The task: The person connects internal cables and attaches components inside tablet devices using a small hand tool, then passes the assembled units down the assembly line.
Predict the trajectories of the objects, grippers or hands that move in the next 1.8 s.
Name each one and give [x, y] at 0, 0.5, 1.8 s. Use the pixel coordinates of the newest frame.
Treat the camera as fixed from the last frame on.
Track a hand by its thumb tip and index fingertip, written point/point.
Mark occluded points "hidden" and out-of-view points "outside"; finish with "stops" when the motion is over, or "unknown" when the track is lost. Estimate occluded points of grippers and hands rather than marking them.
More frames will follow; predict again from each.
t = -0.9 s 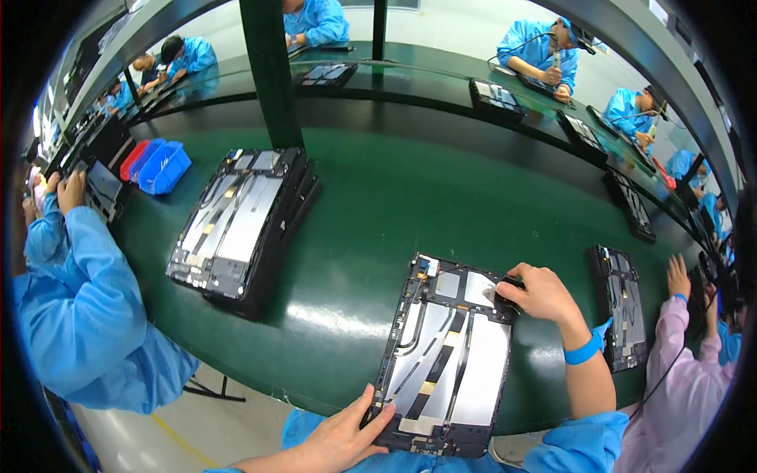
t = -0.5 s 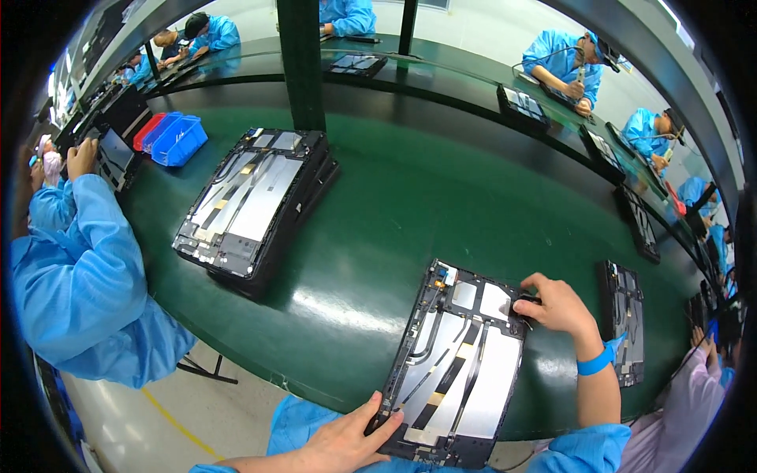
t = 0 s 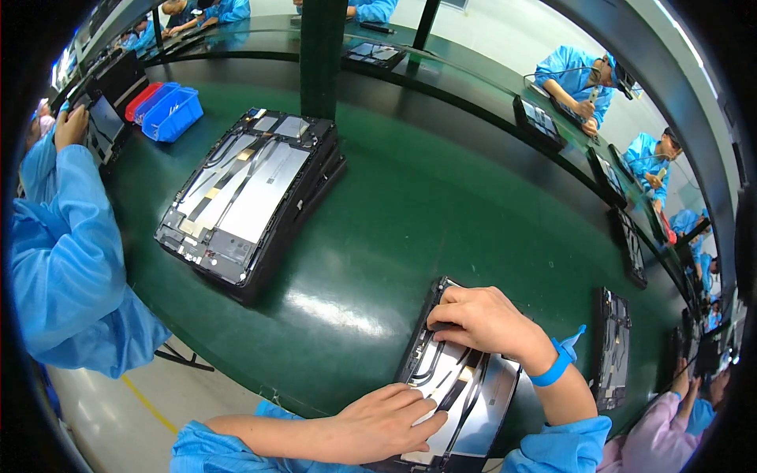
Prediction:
left hand: [424, 448]/[442, 417] [430, 437]/[438, 412] [417, 330]/[408, 321]
right hand: [441, 333]/[436, 324] [446, 334]/[439, 331] [453, 311]/[457, 300]

